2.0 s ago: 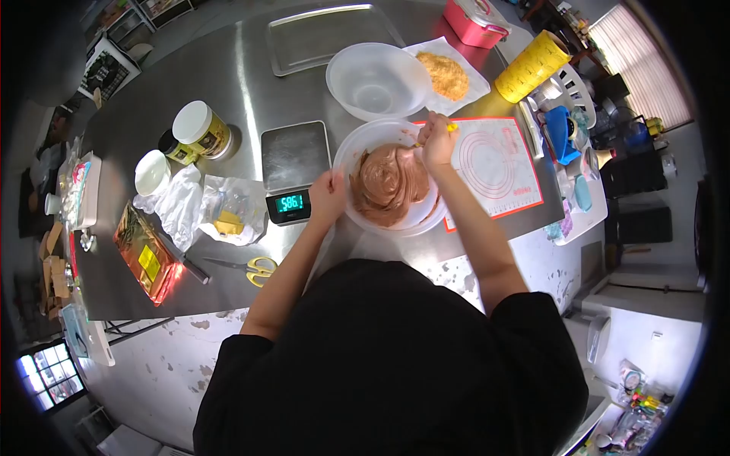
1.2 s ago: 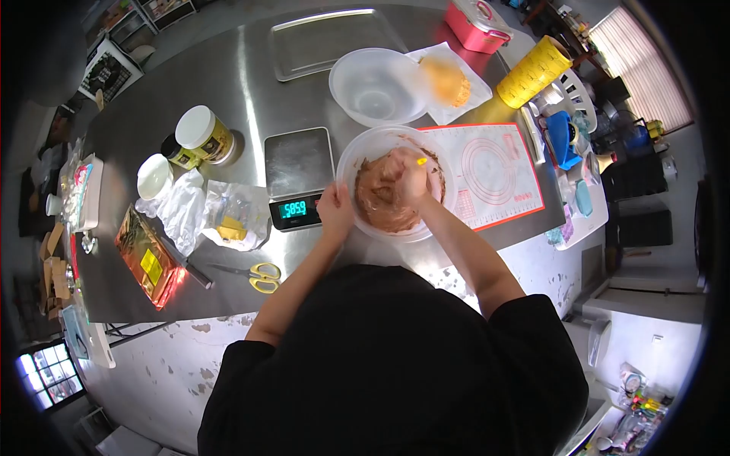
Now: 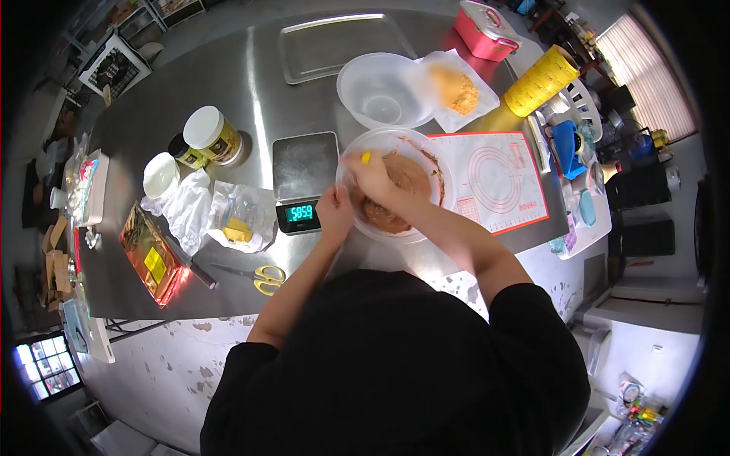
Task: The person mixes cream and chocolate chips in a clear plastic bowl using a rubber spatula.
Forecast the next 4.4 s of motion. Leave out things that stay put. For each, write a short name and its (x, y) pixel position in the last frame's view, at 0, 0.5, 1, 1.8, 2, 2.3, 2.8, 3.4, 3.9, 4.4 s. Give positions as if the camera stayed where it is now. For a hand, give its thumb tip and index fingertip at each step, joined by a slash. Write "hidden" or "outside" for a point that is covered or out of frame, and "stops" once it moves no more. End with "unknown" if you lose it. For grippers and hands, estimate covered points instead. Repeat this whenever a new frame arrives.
yellow-handled rubber spatula: (365, 177) (415, 190) (443, 186) (359, 189) (380, 192) (400, 218) (391, 221) (397, 213) (398, 200) (403, 188)
left hand: (342, 188)/(344, 190) (364, 242)/(358, 246) (353, 209)/(340, 196) (349, 198)/(346, 183) (347, 195)/(347, 182) (343, 189)/(345, 184) stops
right hand: (343, 157)/(347, 171) (419, 170)/(420, 186) (476, 149)/(461, 166) (340, 164)/(353, 181) (374, 179)/(380, 190) (388, 228)/(390, 227) (378, 214)/(387, 220) (388, 212)/(394, 221) (399, 177)/(402, 193) (406, 163)/(402, 174)

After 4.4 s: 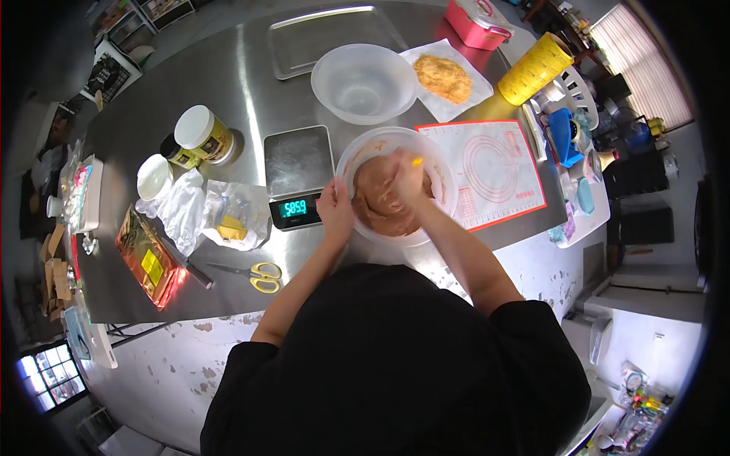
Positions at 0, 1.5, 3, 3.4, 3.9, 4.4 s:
yellow-handled rubber spatula: (396, 179) (378, 128) (372, 176) (394, 212) (393, 181) (384, 131)
left hand: (341, 182)/(341, 177) (336, 173)/(341, 170) (334, 164)/(343, 158) (341, 167)/(342, 162) (339, 176)/(338, 168) (347, 186)/(348, 178)
right hand: (398, 154)/(395, 165) (372, 86)/(371, 104) (356, 173)/(362, 183) (388, 227)/(400, 224) (388, 162)/(397, 172) (383, 93)/(383, 106)

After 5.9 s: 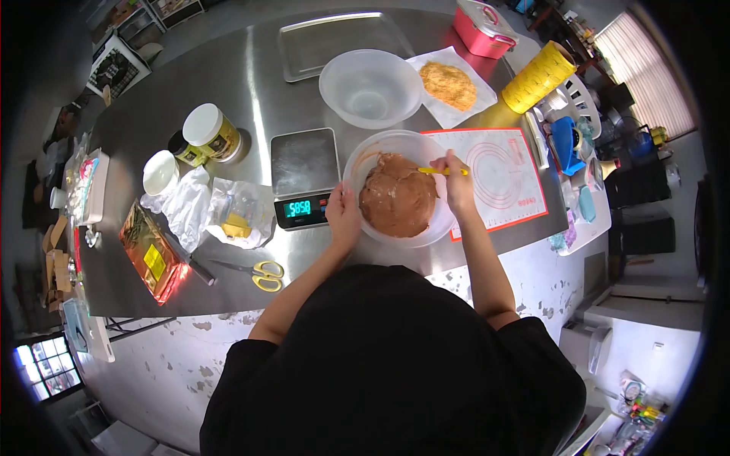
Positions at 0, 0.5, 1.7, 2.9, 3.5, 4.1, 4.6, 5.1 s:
yellow-handled rubber spatula: (427, 171) (391, 175) (367, 144) (376, 138) (403, 197) (450, 173) (388, 188) (385, 176)
left hand: (348, 189)/(350, 181) (350, 193)/(351, 186) (343, 182)/(342, 173) (343, 182)/(344, 172) (342, 185)/(340, 178) (339, 179)/(338, 176) (350, 168)/(353, 166) (348, 170)/(349, 165)
right hand: (446, 153)/(440, 169) (396, 157)/(402, 176) (368, 105)/(369, 121) (386, 94)/(394, 117) (394, 200)/(405, 207) (472, 149)/(467, 168) (379, 167)/(390, 176) (388, 150)/(396, 163)

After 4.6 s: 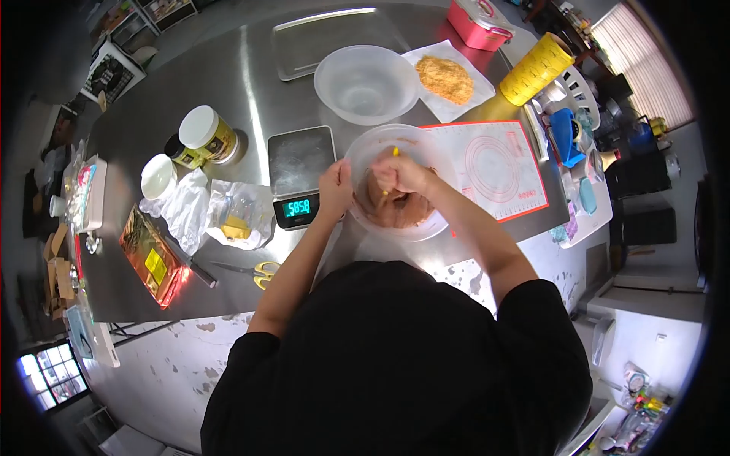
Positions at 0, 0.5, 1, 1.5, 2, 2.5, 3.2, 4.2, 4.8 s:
yellow-handled rubber spatula: (387, 185) (384, 174) (389, 168) (372, 156) (376, 161) (366, 197) (429, 148) (428, 142) (442, 163)
left hand: (348, 165)/(351, 163) (346, 167)/(347, 163) (347, 168)/(347, 162) (343, 165)/(347, 160) (337, 165)/(348, 164) (348, 166)/(352, 165) (347, 169)/(348, 165) (350, 178)/(349, 174) (369, 220)/(356, 210)
right hand: (377, 165)/(389, 173) (386, 146)/(394, 160) (388, 139)/(391, 152) (359, 132)/(362, 144) (358, 151)/(361, 161) (347, 209)/(357, 209) (430, 126)/(432, 137) (433, 114)/(432, 124) (453, 139)/(461, 155)

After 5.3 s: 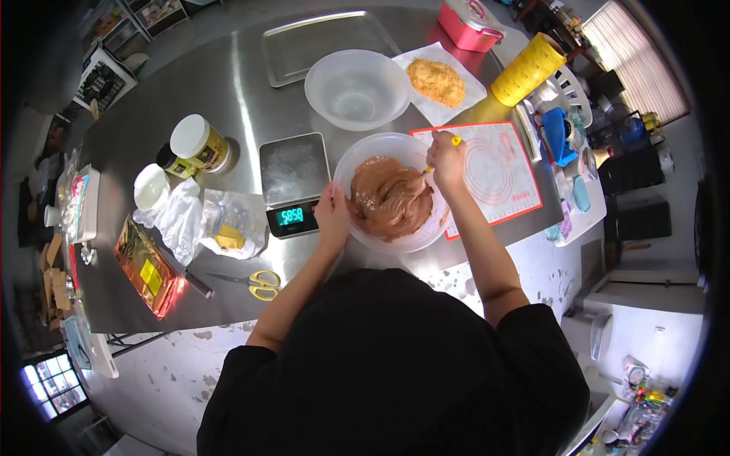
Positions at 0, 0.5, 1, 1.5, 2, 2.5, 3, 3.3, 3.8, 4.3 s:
yellow-handled rubber spatula: (428, 170) (365, 190) (381, 190) (384, 182) (401, 170) (405, 156) (420, 149) (410, 192) (391, 184) (387, 187)
right hand: (436, 133)/(438, 147) (363, 184)/(373, 188) (384, 168)/(391, 177) (389, 157)/(388, 167) (411, 140)/(411, 149) (414, 130)/(413, 142) (428, 123)/(423, 130) (405, 158)/(412, 166) (393, 152)/(397, 160) (393, 153)/(402, 163)

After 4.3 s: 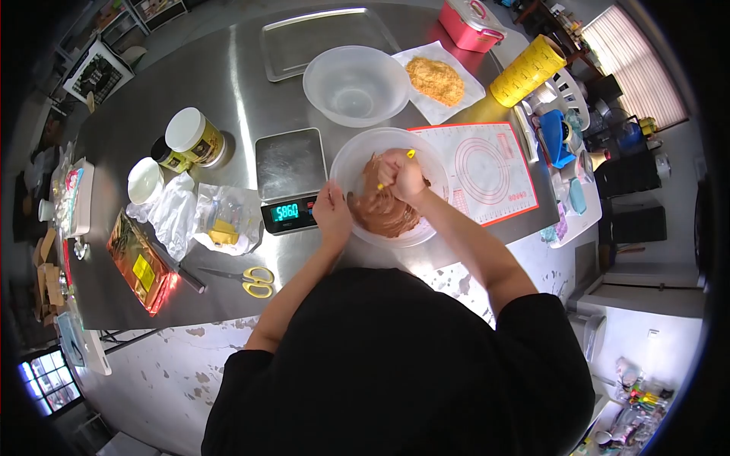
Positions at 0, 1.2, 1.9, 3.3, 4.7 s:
yellow-handled rubber spatula: (384, 184) (419, 173) (396, 206) (416, 199) (449, 152)
right hand: (391, 149)/(400, 160) (447, 157)/(446, 169) (391, 193)/(397, 212) (441, 175)/(436, 180) (504, 107)/(499, 144)

